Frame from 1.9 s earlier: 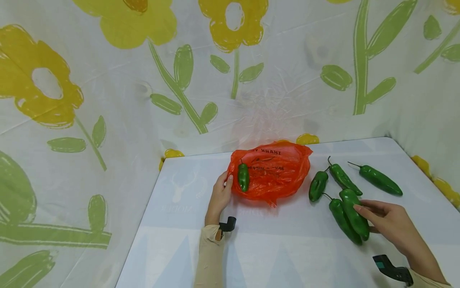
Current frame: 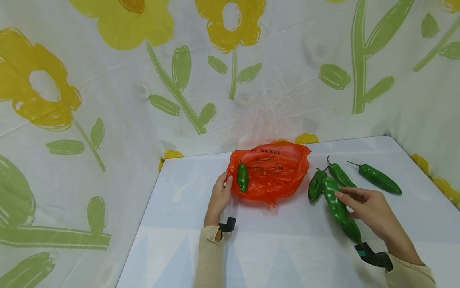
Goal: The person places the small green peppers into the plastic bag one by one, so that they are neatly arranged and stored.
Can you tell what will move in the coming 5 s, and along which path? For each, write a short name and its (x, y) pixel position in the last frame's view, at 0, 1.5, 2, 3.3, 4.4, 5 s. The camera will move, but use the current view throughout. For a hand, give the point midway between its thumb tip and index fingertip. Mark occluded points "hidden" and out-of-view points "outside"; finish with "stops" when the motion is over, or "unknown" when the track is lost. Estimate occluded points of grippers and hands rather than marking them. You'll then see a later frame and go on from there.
green pepper: (335, 200) (311, 189) (301, 185) (288, 180) (276, 177) (270, 175)
right hand: (337, 192) (313, 180) (303, 176) (290, 172) (277, 170) (271, 168)

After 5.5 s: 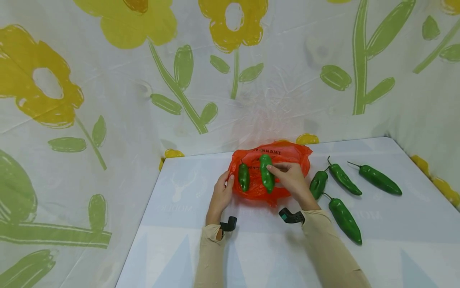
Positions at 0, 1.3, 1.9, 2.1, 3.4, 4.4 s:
green pepper: (267, 174) (261, 173) (259, 174) stops
right hand: (268, 165) (261, 166) (260, 167) (260, 167) (257, 171) (256, 171)

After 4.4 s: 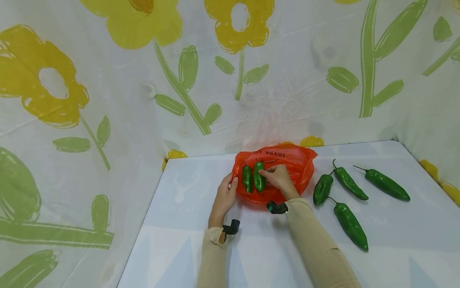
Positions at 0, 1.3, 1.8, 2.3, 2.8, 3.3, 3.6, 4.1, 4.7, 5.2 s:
right hand: (260, 174) (260, 173) (260, 174) (259, 176) (260, 176) (263, 173) (265, 167) (278, 160) (309, 156) (341, 156)

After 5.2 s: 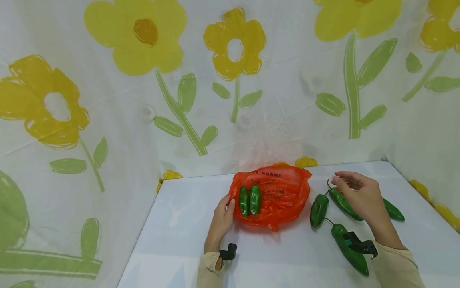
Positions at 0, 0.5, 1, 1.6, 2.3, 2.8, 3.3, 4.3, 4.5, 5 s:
green pepper: (388, 209) (388, 209) (388, 209) (388, 209) (380, 205) (379, 206) (379, 208) (372, 202) (370, 200) (360, 198)
right hand: (334, 176) (367, 181) (393, 190) (396, 201) (392, 205) (389, 208) (387, 208) (383, 202) (380, 201) (370, 198)

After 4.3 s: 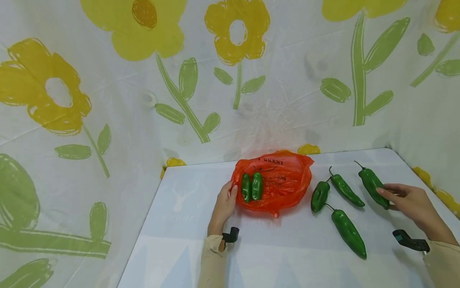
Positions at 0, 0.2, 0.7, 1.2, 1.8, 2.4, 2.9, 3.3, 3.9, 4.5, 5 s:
green pepper: (374, 187) (371, 185) (362, 183) (351, 182) (342, 180) (332, 179) (325, 178) (320, 177) (309, 177) (299, 177) (294, 179)
right hand: (384, 189) (381, 187) (371, 184) (358, 183) (349, 181) (338, 180) (330, 179) (325, 177) (312, 176) (303, 176) (298, 177)

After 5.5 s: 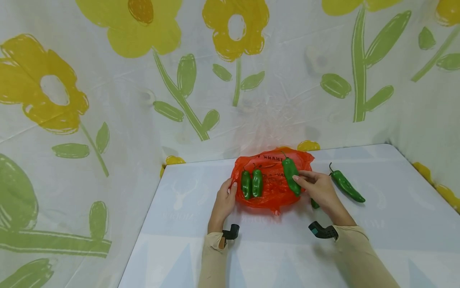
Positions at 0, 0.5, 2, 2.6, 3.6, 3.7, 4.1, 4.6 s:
green pepper: (291, 175) (287, 175) (273, 174) (270, 177) (268, 182) stops
right hand: (295, 174) (289, 174) (274, 173) (272, 176) (269, 182) stops

